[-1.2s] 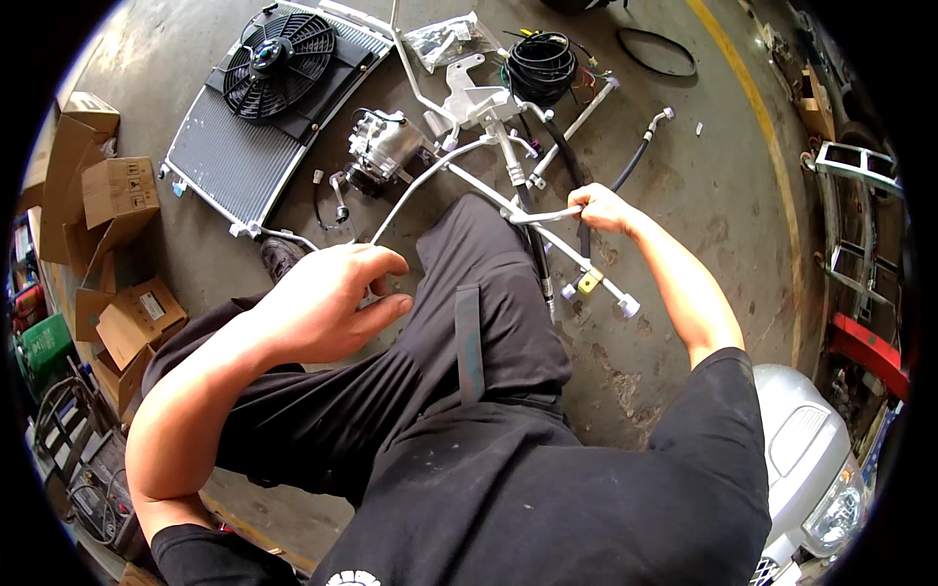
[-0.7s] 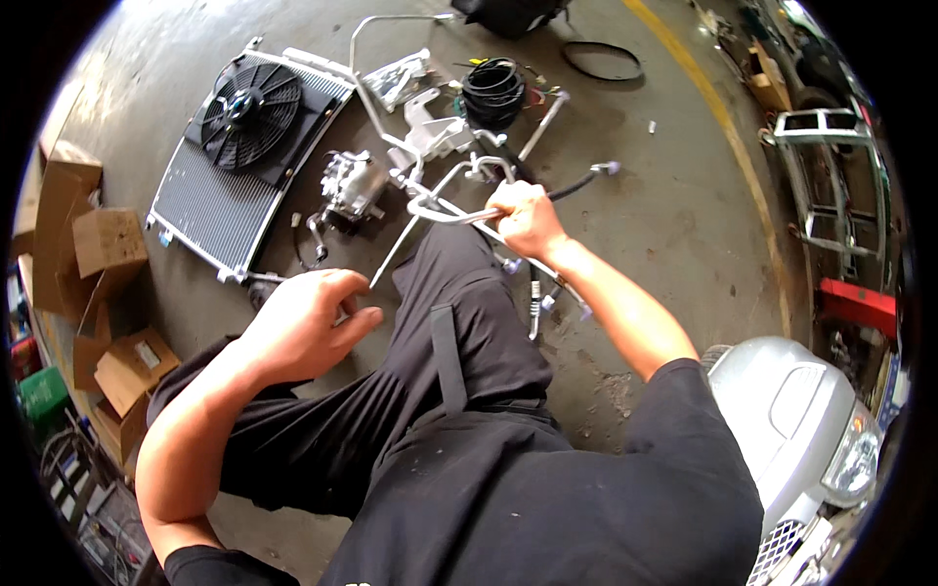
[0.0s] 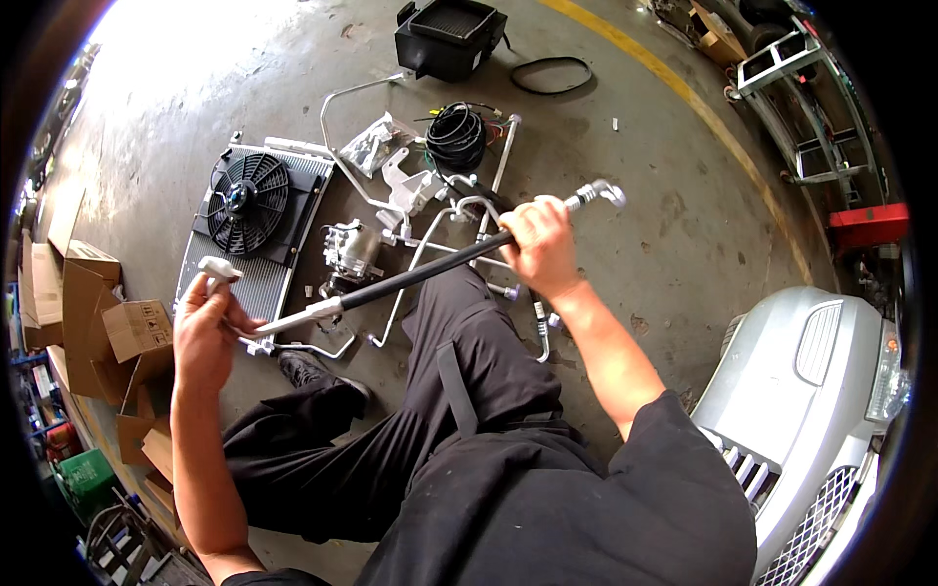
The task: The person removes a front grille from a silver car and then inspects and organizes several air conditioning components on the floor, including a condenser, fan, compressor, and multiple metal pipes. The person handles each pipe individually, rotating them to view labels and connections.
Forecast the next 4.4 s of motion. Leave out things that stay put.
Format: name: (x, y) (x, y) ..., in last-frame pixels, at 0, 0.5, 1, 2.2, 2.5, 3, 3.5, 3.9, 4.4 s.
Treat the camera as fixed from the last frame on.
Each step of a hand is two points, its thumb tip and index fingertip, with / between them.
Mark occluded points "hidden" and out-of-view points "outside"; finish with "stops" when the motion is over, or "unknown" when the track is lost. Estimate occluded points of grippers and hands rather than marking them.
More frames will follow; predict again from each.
black rubber AC hose with metal ends: (418, 274) (330, 322) (295, 331) (415, 281) (409, 309) (375, 329) (506, 198) (576, 206) (536, 213)
short bent metal pipe with pressure switch: (331, 355) (331, 355) (331, 355) (331, 355) (331, 355) (331, 355) (331, 355) (335, 355) (298, 348)
left hand: (220, 284)/(231, 274) (152, 304)/(153, 302) (142, 323)/(148, 321) (357, 422)/(354, 389) (354, 423)/(352, 389) (193, 274)/(217, 241) (296, 332)/(291, 339) (340, 355)/(344, 361) (302, 356)/(291, 357)
right hand: (510, 237)/(510, 220) (509, 273)/(512, 286) (493, 284)/(459, 311) (553, 263)/(551, 259) (543, 273)/(540, 267) (508, 319)/(512, 309) (557, 280)/(565, 285) (563, 256)/(573, 277) (521, 263)/(538, 269)

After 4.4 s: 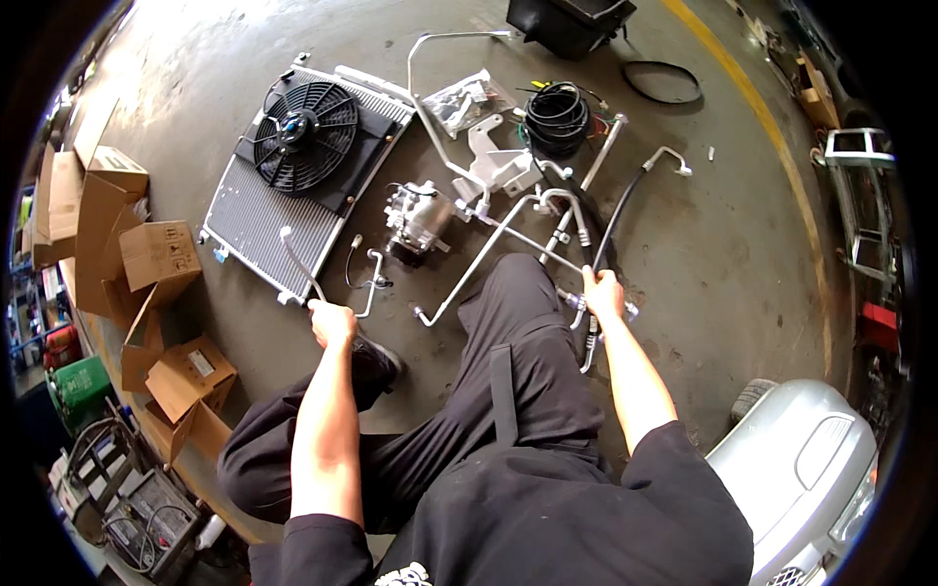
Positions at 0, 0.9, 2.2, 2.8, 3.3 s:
short bent metal pipe with pressure switch: (334, 311) (225, 342) (592, 208) (562, 208) (514, 167)
long thin bent aluminum pipe: (415, 100) (397, 82) (636, 220) (615, 210) (615, 210)
left hand: (334, 313)/(322, 312) (208, 324)/(206, 319) (557, 206)/(558, 200) (531, 232)/(528, 221) (239, 359)/(240, 346)
right hand: (585, 266)/(598, 275) (456, 187)/(462, 192) (604, 330)/(602, 330) (582, 417)/(596, 401) (544, 494)/(561, 475)

